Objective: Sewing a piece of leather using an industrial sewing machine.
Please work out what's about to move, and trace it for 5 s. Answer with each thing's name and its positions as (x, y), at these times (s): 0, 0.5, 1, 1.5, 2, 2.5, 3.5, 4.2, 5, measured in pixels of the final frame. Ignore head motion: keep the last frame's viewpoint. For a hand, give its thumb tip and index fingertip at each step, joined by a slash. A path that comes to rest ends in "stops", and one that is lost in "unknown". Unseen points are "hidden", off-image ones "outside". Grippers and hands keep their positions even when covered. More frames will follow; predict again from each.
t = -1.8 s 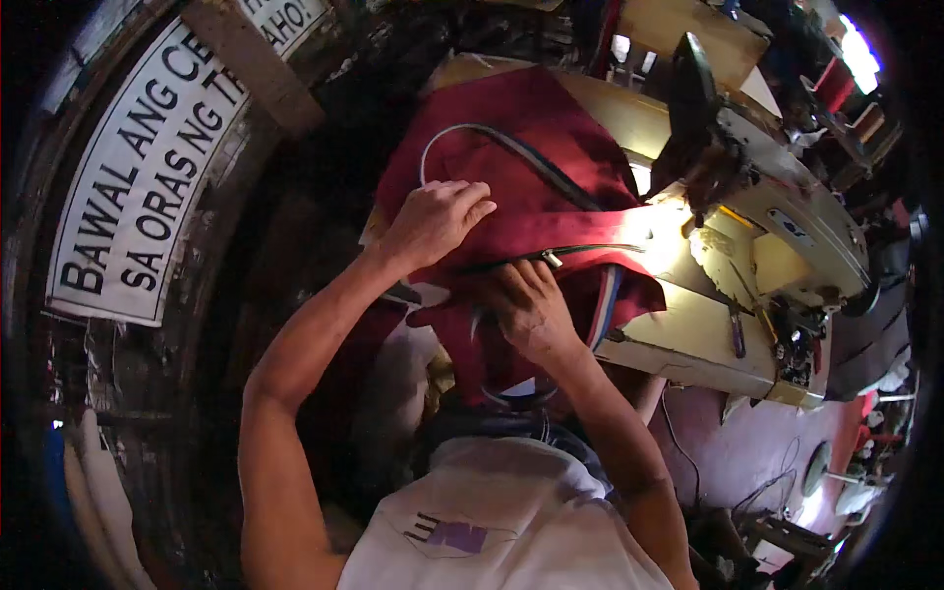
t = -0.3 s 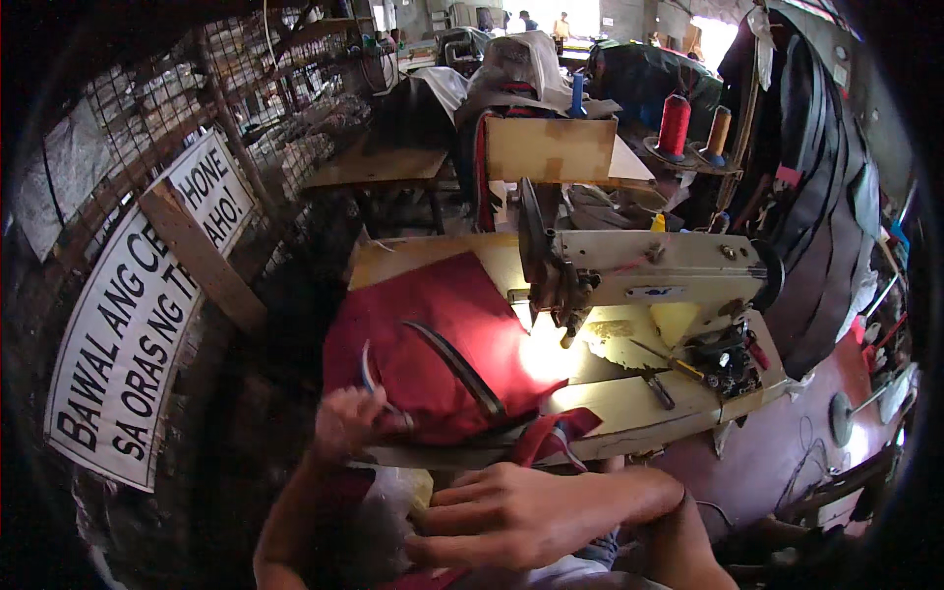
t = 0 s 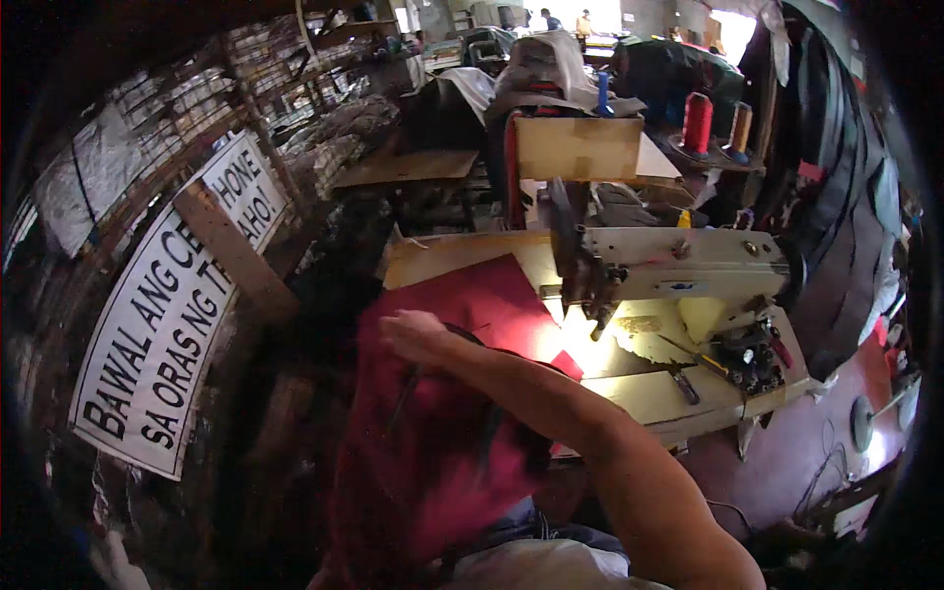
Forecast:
dark red bag panel with zipper and striped strap: (443, 398) (448, 365) (461, 368) (462, 368) (464, 371) (466, 370) (465, 368) (461, 370) (458, 365)
left hand: (388, 425)/(378, 404) (457, 376)/(445, 331) (485, 326)/(473, 294) (443, 487)/(456, 441) (395, 360)/(397, 335) (542, 429)/(543, 396) (528, 442)/(529, 415) (526, 438)/(520, 427) (517, 428)/(514, 425)
right hand: (381, 347)/(387, 340) (498, 361)/(483, 374) (565, 376)/(541, 382) (554, 389)/(539, 386) (550, 409)/(550, 371) (564, 395)/(562, 363) (536, 386)/(523, 376) (536, 406)/(522, 396) (526, 395)/(521, 388)

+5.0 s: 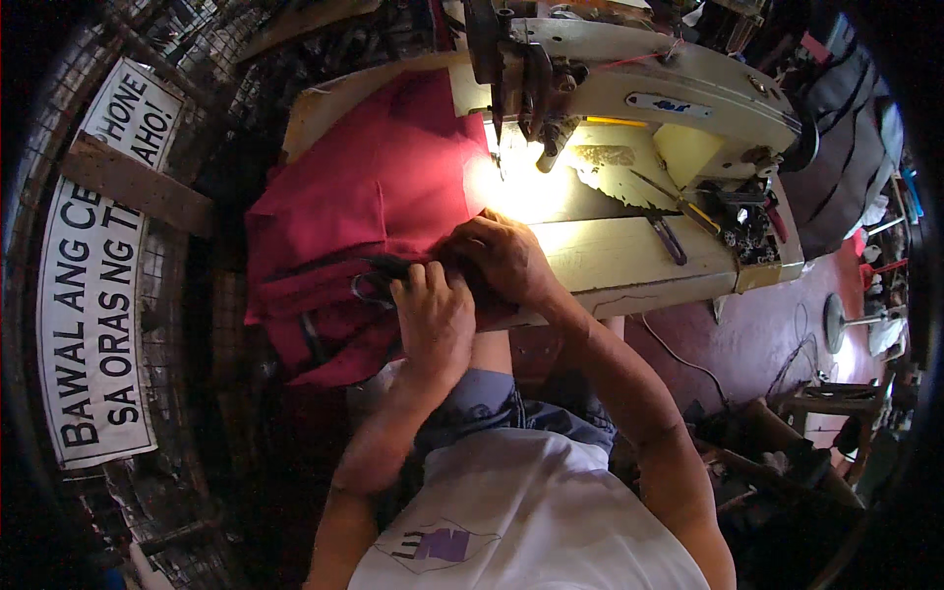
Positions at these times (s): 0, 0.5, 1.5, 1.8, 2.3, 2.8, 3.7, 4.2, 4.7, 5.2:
dark red bag panel with zipper and striped strap: (369, 224) (372, 225) (262, 278) (265, 275) (213, 322) (419, 291) (382, 289) (412, 298) (410, 291) (420, 290)
left hand: (456, 294)/(452, 291) (461, 300)/(455, 286) (347, 171)/(324, 149) (324, 189)/(308, 179) (224, 117)/(240, 90) (495, 187)/(498, 181) (512, 210)/(506, 197) (507, 189)/(503, 188) (506, 203)/(501, 194) (500, 190)/(501, 188)
right hand: (461, 251)/(454, 242) (462, 254)/(453, 240) (356, 134)/(341, 136) (330, 190)/(318, 148) (289, 442)/(284, 424) (498, 318)/(489, 304) (505, 291)/(500, 269) (502, 300)/(497, 275) (501, 300)/(497, 275) (491, 308)/(492, 280)

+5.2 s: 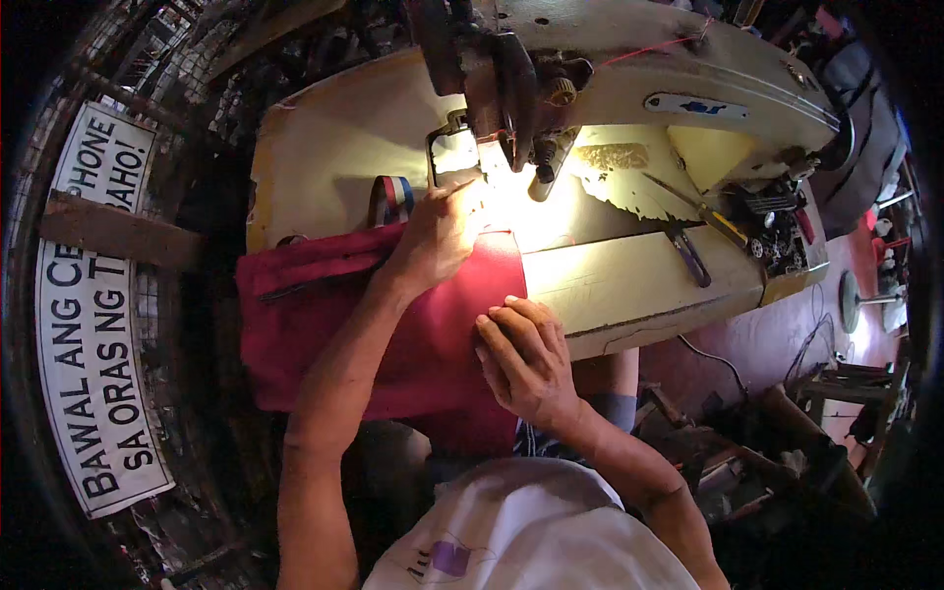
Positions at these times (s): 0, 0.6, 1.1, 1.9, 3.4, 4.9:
dark red bag panel with zipper and striped strap: (406, 336) (383, 312) (377, 306) (385, 318) (386, 285) (378, 289)
left hand: (490, 209)/(491, 205) (489, 232)/(490, 217) (486, 234)/(486, 220) (498, 246)/(500, 233) (490, 224)/(494, 203) (487, 206)/(492, 199)
right hand: (488, 350)/(486, 321) (489, 367)/(484, 331) (484, 370)/(482, 339) (498, 354)/(494, 327) (537, 210)/(523, 185) (740, 225)/(759, 195)

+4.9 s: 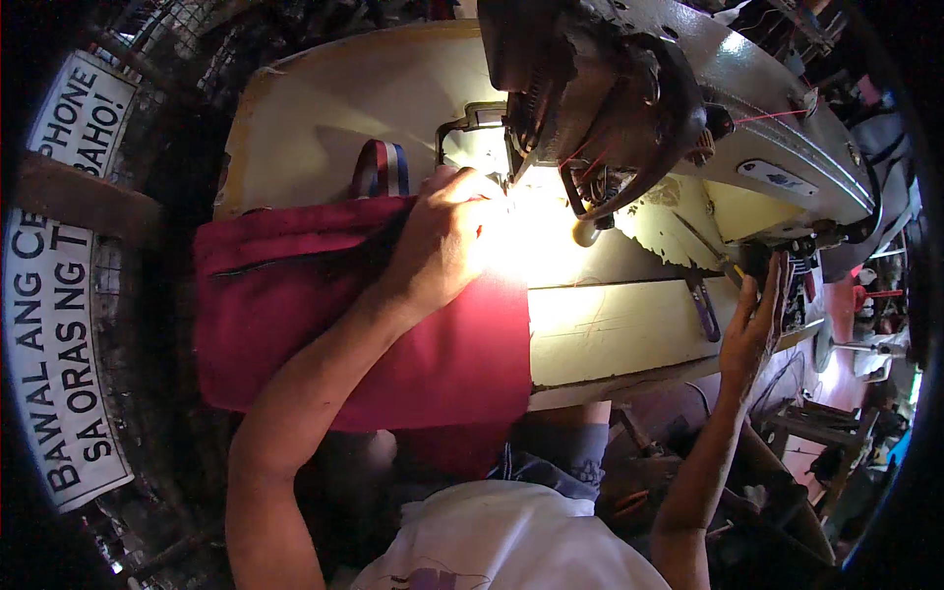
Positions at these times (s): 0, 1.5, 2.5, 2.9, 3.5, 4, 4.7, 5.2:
dark red bag panel with zipper and striped strap: (361, 307) (358, 309) (379, 324) (378, 325) (381, 314) (379, 319) (378, 345) (371, 344)
left hand: (500, 224)/(507, 216) (496, 236)/(510, 230) (464, 426)/(471, 401) (446, 402)/(450, 401) (483, 440)/(467, 432) (459, 435)/(453, 432) (444, 461)/(434, 455) (484, 485)/(463, 476)
right hand: (755, 280)/(779, 254) (757, 296)/(774, 269) (502, 428)/(514, 414) (515, 423)/(512, 409) (509, 424)/(511, 410) (514, 422)/(511, 410) (502, 434)/(498, 419) (500, 424)/(485, 391)

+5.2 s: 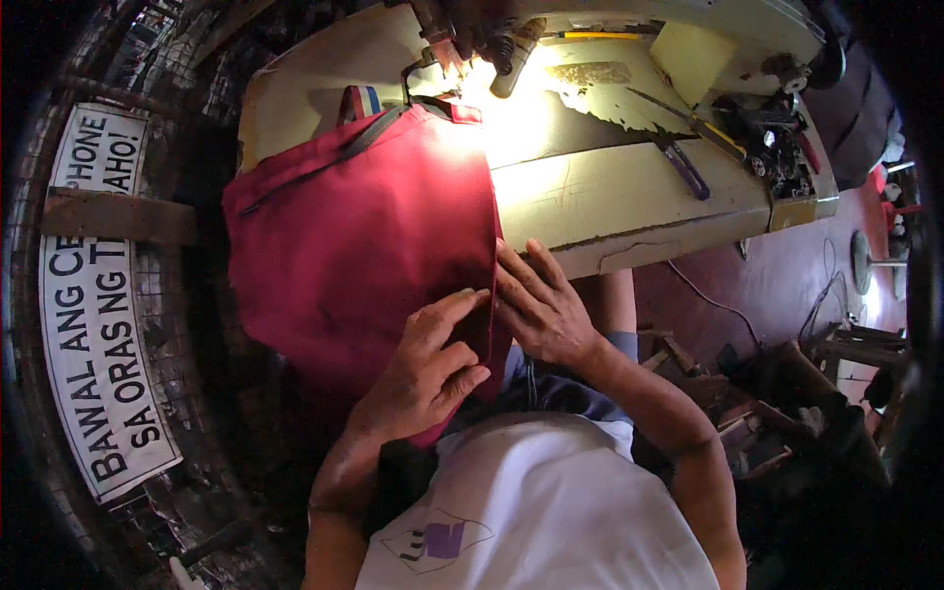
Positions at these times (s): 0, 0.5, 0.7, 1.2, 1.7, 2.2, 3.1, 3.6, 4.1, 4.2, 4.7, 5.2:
dark red bag panel with zipper and striped strap: (369, 248) (371, 246) (370, 247) (396, 255) (384, 258) (392, 257) (378, 238) (371, 217) (367, 198) (366, 200) (379, 217) (371, 224)
left hand: (487, 372)/(468, 367) (475, 367)/(463, 358) (480, 328)/(465, 298) (390, 214)/(400, 172) (464, 153)/(472, 134) (457, 163)/(461, 142) (468, 163)/(464, 117) (476, 174)/(462, 119) (460, 145)/(458, 106) (457, 136)/(459, 102) (487, 383)/(454, 295) (443, 360)/(474, 313)
right hand: (508, 322)/(485, 287) (510, 320)/(496, 299) (511, 324)/(495, 300) (523, 332)/(499, 310) (523, 336)/(504, 317) (527, 343)/(505, 320) (527, 309)/(514, 291) (525, 298)/(510, 275) (512, 260)/(497, 237) (516, 250)/(494, 231) (520, 319)/(504, 296) (509, 330)/(492, 301)

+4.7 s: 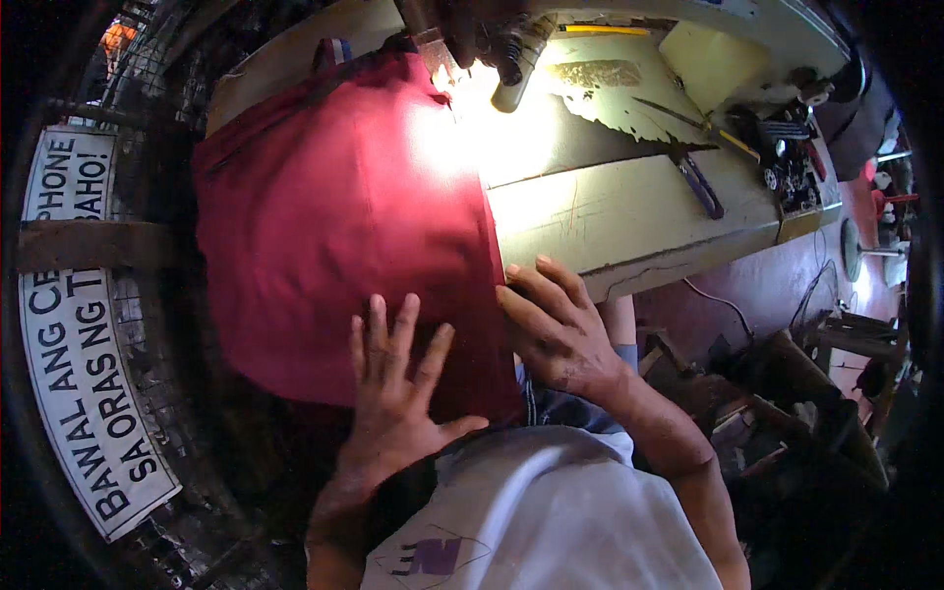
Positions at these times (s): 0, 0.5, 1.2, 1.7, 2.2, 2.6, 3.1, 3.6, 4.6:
dark red bag panel with zipper and striped strap: (361, 243) (353, 257) (353, 264) (349, 260) (341, 219) (329, 188) (346, 194) (354, 206) (353, 210)
left hand: (489, 417)/(450, 330) (441, 398)/(475, 354) (462, 400)/(480, 358) (471, 261)/(459, 193) (471, 233)/(452, 162) (453, 180)/(444, 114) (487, 342)/(474, 280) (466, 318)/(481, 304) (483, 321)/(492, 305)
right hand: (521, 348)/(503, 325) (509, 360)/(491, 332) (514, 353)/(502, 326) (533, 359)/(531, 346) (537, 318)/(530, 303) (518, 278)/(507, 239) (525, 338)/(508, 318) (529, 338)/(512, 313) (527, 330)/(517, 310)

